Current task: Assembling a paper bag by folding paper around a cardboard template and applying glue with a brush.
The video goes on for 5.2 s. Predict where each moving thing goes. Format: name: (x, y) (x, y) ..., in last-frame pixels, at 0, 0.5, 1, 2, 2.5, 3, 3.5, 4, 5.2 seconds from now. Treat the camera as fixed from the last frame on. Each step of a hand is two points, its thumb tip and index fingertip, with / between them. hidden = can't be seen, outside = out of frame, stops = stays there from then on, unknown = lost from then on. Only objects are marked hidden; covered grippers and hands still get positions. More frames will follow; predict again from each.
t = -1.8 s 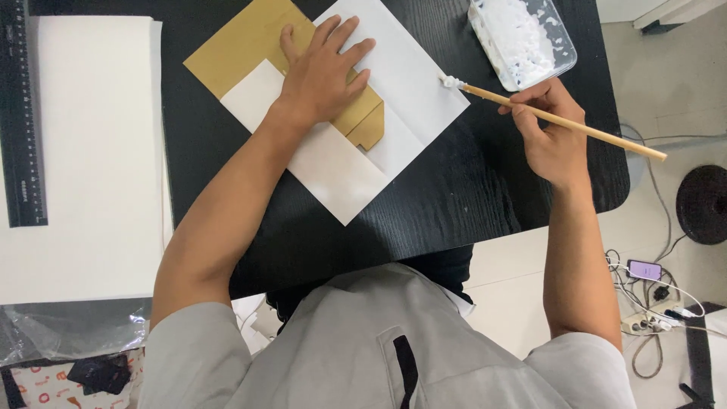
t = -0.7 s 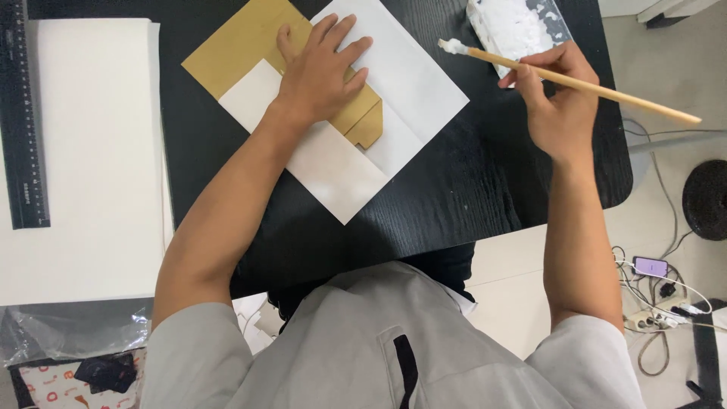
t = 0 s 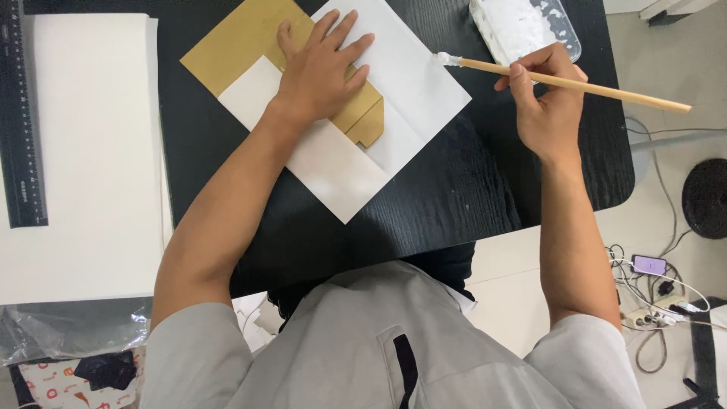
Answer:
wooden glue brush: (562, 83) (561, 92) (583, 104) hidden hidden hidden outside outside (504, 1)
right hand: (513, 60)/(515, 72) (511, 70)/(515, 85) (531, 86)/(531, 100) outside/(589, 23) unknown

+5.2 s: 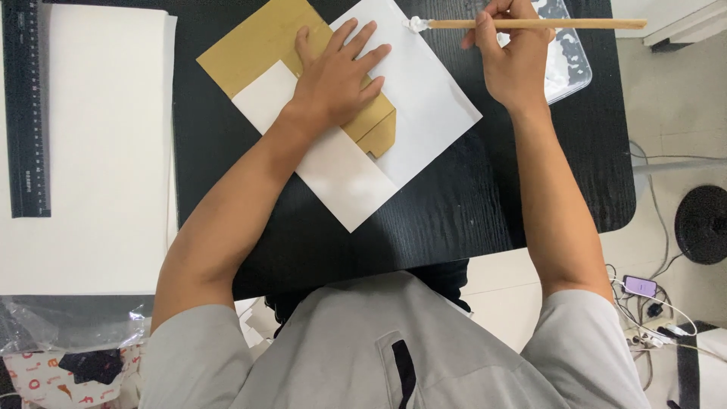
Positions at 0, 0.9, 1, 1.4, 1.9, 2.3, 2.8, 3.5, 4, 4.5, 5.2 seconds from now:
wooden glue brush: (526, 24) (534, 49) (532, 51) (531, 58) (537, 70) (540, 80) (545, 90) (550, 97) (555, 107) (558, 119) (580, 134)
right hand: (482, 13)/(481, 20) (490, 35)/(492, 41) (488, 36)/(491, 44) (492, 41)/(490, 48) (497, 53)/(496, 57) (502, 64)/(500, 68) (506, 75)/(502, 76) (507, 86)/(500, 83) (513, 86)/(510, 85) (509, 104)/(507, 100) (528, 125)/(522, 116)

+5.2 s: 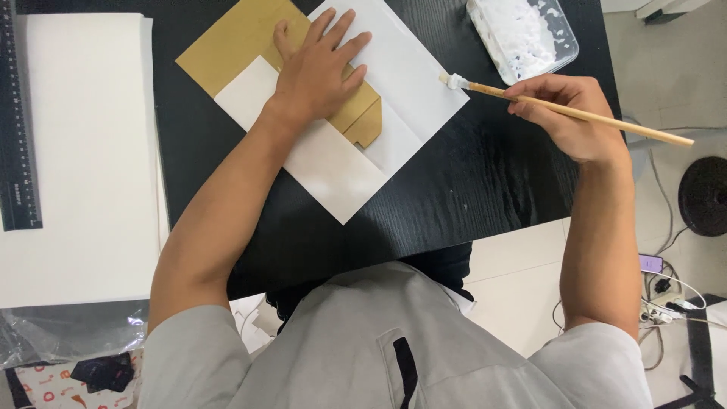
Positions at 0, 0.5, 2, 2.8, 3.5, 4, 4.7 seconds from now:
wooden glue brush: (567, 110) (586, 126) outside outside outside outside outside
right hand: (514, 105)/(507, 96) (531, 119)/(522, 111) outside outside outside outside outside

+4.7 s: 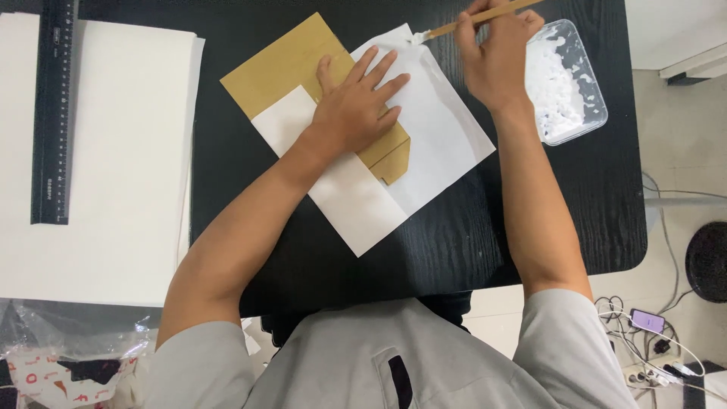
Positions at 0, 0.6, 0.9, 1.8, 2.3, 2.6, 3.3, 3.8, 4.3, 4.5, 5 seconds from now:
wooden glue brush: (505, 9) (511, 14) (522, 16) (504, 7) (508, 20) (526, 13) (499, 14) (496, 18) (499, 14) (508, 17) (512, 17)
right hand: (466, 14)/(464, 21) (460, 20)/(456, 30) (466, 12)/(463, 21) (463, 6)/(457, 18) (456, 13)/(450, 27) (464, 7)/(459, 32) (469, 13)/(462, 33) (466, 15)/(458, 32) (466, 10)/(460, 32) (455, 17)/(451, 32) (456, 18)/(452, 32)

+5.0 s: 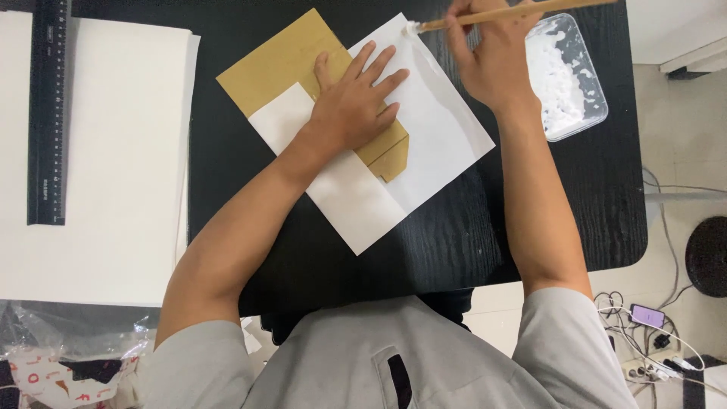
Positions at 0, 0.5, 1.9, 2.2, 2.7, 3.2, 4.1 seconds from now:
wooden glue brush: (511, 11) (499, 25) (493, 31) (486, 38) (497, 52) (523, 41) (512, 12)
right hand: (454, 13)/(450, 28) (447, 13)/(441, 26) (452, 13)/(443, 28) (441, 25)/(429, 37) (454, 45)/(451, 46) (472, 36)/(466, 46) (471, 13)/(470, 32)

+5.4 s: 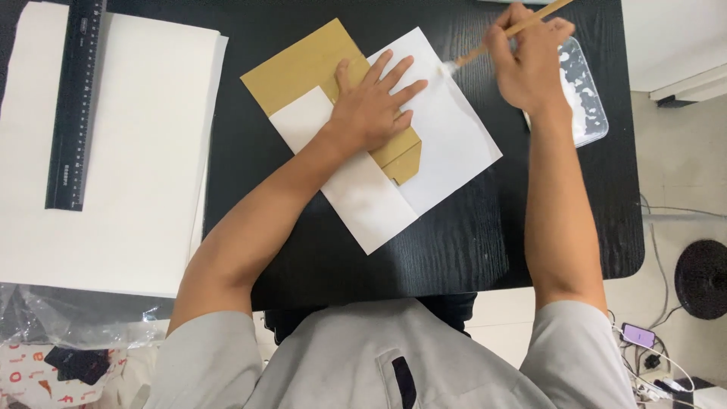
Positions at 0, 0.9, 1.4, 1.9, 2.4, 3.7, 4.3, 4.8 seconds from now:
wooden glue brush: (519, 27) (533, 38) (534, 28) (546, 48) (561, 69) (616, 118) (621, 121) (613, 112)
right hand: (499, 30)/(494, 46) (508, 41)/(509, 60) (480, 33)/(477, 44) (505, 49)/(504, 67) (530, 67)/(521, 88) (555, 107)/(544, 114) (565, 119)/(553, 136) (545, 105)/(544, 109)

